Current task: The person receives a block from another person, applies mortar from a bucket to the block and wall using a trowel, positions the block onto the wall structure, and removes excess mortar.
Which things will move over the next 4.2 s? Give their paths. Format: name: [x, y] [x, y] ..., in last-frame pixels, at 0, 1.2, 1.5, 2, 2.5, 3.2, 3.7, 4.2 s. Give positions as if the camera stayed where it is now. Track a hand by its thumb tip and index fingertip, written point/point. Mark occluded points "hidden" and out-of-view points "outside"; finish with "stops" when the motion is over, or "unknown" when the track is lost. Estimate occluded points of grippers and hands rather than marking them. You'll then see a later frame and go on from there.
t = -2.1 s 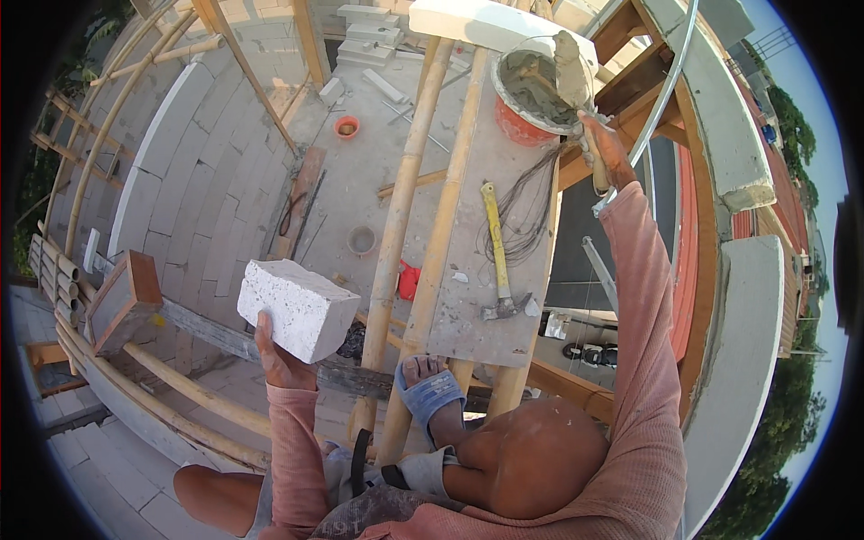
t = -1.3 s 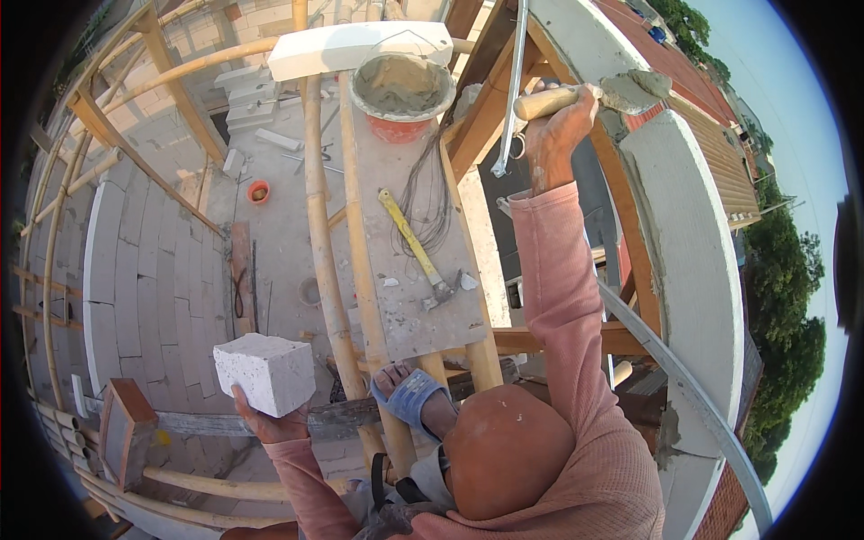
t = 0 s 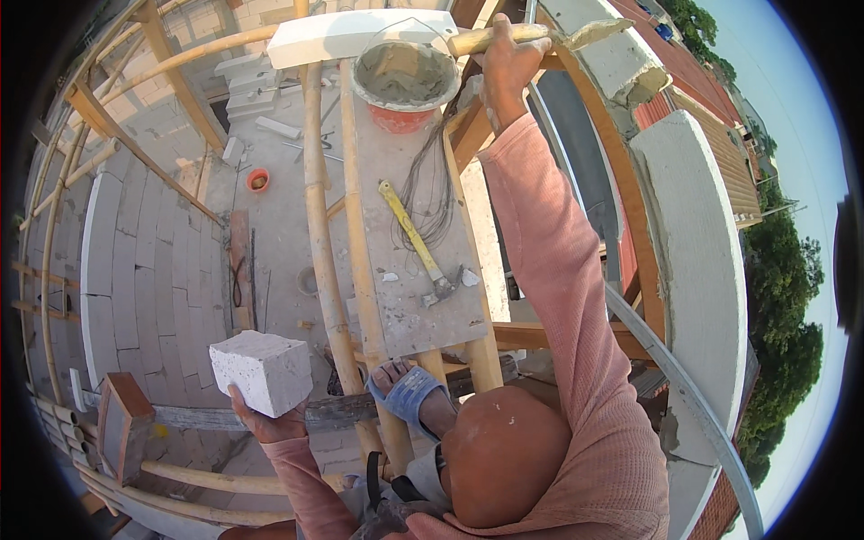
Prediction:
wooden-handled trowel: [551, 35] [427, 82] [453, 68] [518, 99] [633, 113] [663, 120] [751, 141] [730, 134]
right hand: [507, 20]/[542, 31] [445, 78]/[460, 78] [449, 94]/[459, 100] [510, 102]/[509, 111] [636, 101]/[629, 104] [682, 103]/[670, 102] [757, 148]/[751, 162] [755, 168]/[752, 152]

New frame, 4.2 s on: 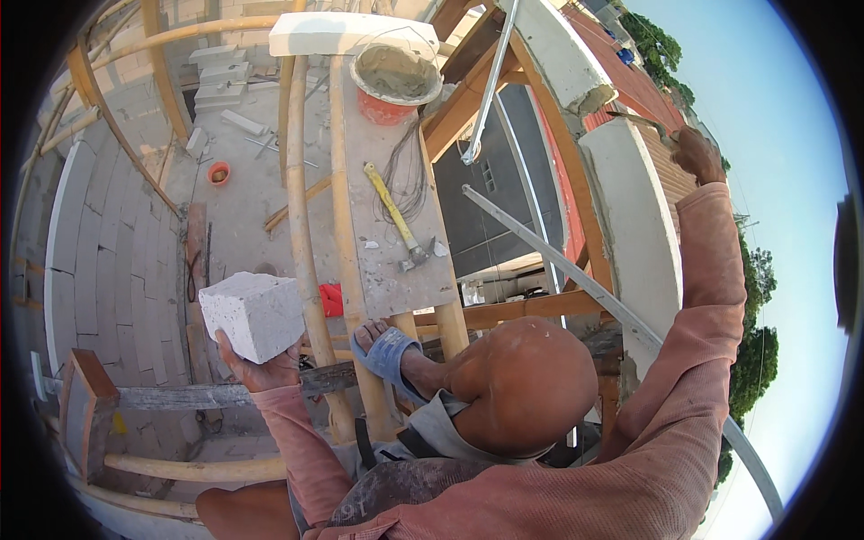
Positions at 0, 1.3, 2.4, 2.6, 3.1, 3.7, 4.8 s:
small white concrete block: [252, 315] [318, 244] [619, 83] [616, 95] [592, 107] [597, 108] [589, 107]
wooden-handled trowel: [655, 130] [410, 89] stops
left hand: [215, 333]/[235, 298] [303, 274]/[296, 242] [376, 249]/[417, 216] [384, 244]/[424, 220] [387, 251]/[418, 230] [384, 247]/[417, 228] [380, 246]/[416, 228]
right hand: [677, 155]/[675, 143] [386, 235]/[370, 176] [628, 71]/[638, 60] [624, 80]/[629, 74] [603, 95]/[608, 85] stops

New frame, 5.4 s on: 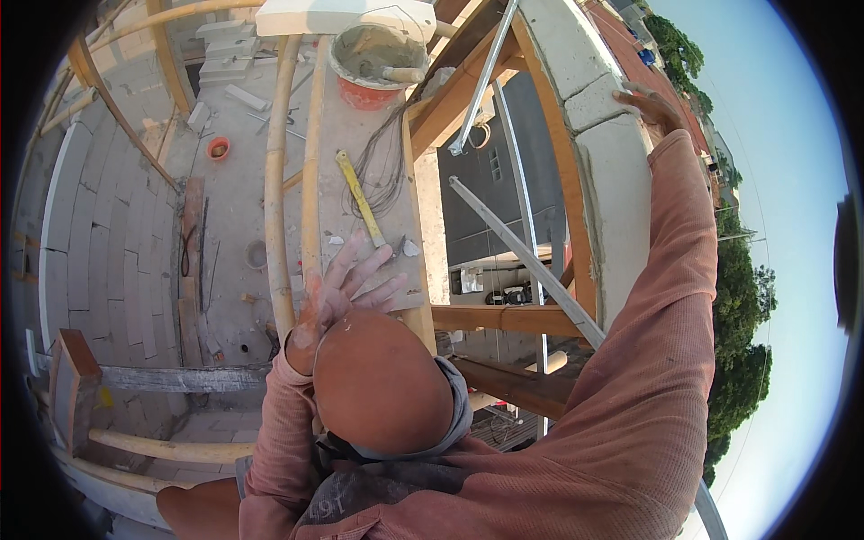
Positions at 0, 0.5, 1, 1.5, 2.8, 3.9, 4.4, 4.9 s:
wooden-handled trowel: [390, 72] [390, 72] [390, 72] [390, 72] [399, 47] [388, 58] [418, 52] [643, 61]
left hand: [299, 266]/[361, 234] [296, 268]/[357, 234] [286, 268]/[353, 238] [291, 346]/[337, 240] [318, 397]/[289, 382] [310, 382]/[282, 370] [308, 378]/[283, 364] [310, 364]/[287, 350]
right hand: [615, 92]/[622, 84] [618, 94]/[624, 85] [613, 94]/[619, 84] [414, 183]/[417, 174] [414, 44]/[416, 38] [393, 60]/[411, 57] [432, 83]/[423, 86] [661, 97]/[644, 100]

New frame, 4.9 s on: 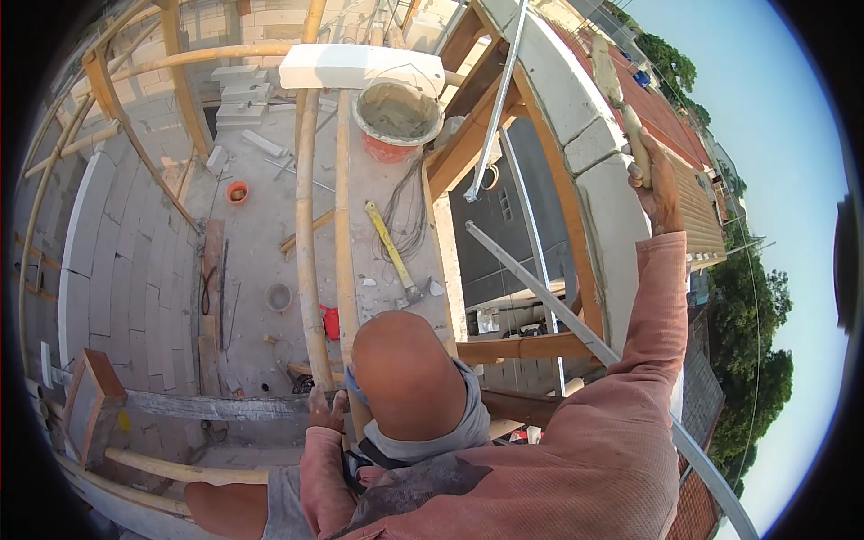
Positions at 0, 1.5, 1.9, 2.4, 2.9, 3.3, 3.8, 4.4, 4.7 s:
wooden-handled trowel: [622, 108] [672, 204] [648, 158] [655, 175] [663, 163] [661, 183] [640, 174] [575, 175] [569, 180]
right hand: [642, 135]/[629, 139] [685, 196]/[678, 208] [649, 140]/[641, 146] [664, 163]/[661, 174] [671, 149]/[664, 161] [672, 171]/[670, 182] [661, 169]/[656, 177] [590, 162]/[592, 163] [593, 169]/[596, 169]

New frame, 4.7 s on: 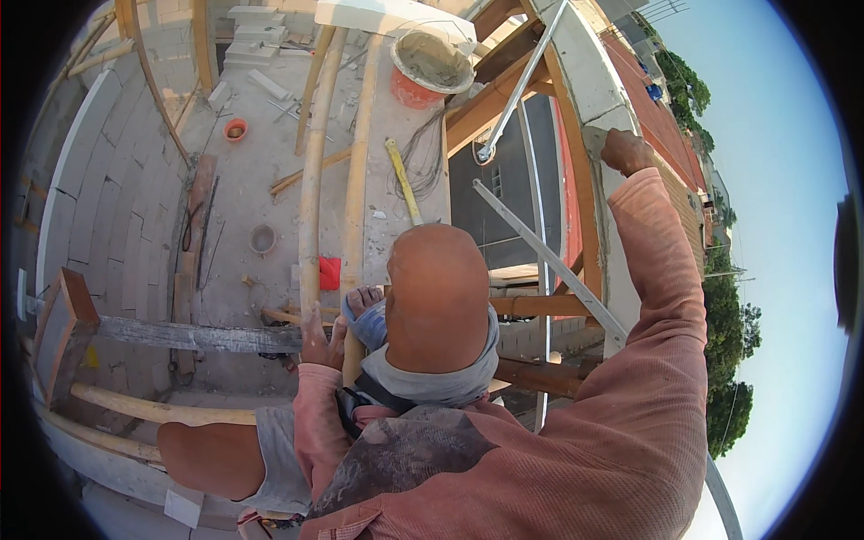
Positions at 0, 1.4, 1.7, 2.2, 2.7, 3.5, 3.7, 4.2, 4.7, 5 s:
wooden-handled trowel: [601, 142] [459, 64] [442, 55] [449, 70] [496, 82] [609, 186] [626, 180] [649, 195] [599, 180] [622, 166]
left hand: [341, 321]/[314, 304] [326, 349]/[297, 341] [325, 354]/[296, 351] [324, 353]/[295, 346] [327, 338]/[299, 327] [340, 322]/[313, 307] stops
right hand: [612, 146]/[614, 148] [479, 76]/[483, 75] [449, 72]/[451, 69] [451, 107]/[459, 97] [482, 125]/[492, 120] [610, 198]/[608, 203] [627, 193]/[623, 199] [646, 209]/[640, 215] [592, 189]/[591, 200] [611, 183]/[609, 193]

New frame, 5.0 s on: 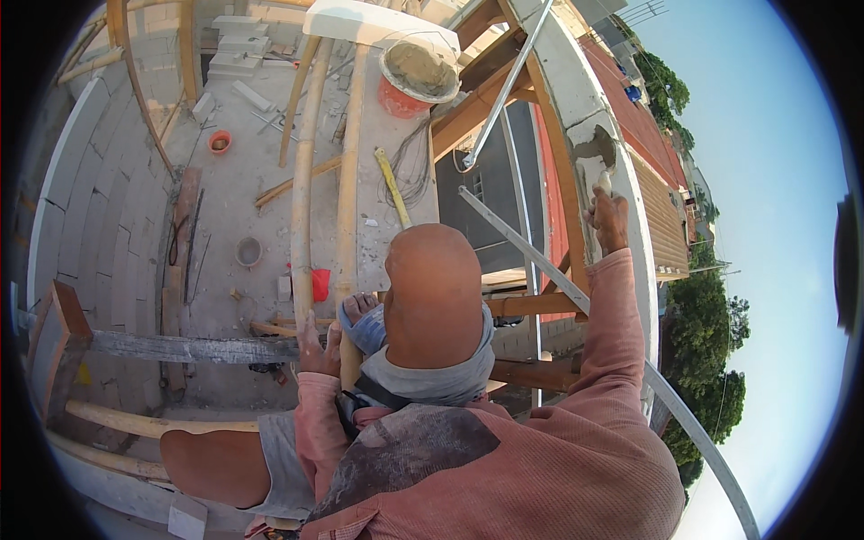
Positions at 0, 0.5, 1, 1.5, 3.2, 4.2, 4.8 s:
wooden-handled trowel: [605, 167] [639, 179] [654, 206] [669, 170] [619, 159] [652, 194] [514, 113]
left hand: [336, 325]/[310, 312] [339, 324]/[312, 311] [340, 322]/[313, 309] [336, 325]/[310, 311] [336, 324]/[309, 309] [337, 325]/[309, 311] [331, 340]/[301, 329]
right hand: [595, 184]/[593, 193] [651, 189]/[634, 185] [676, 212]/[663, 218] [676, 168]/[669, 170] [622, 168]/[625, 171] [677, 204]/[669, 206] [537, 132]/[529, 136]

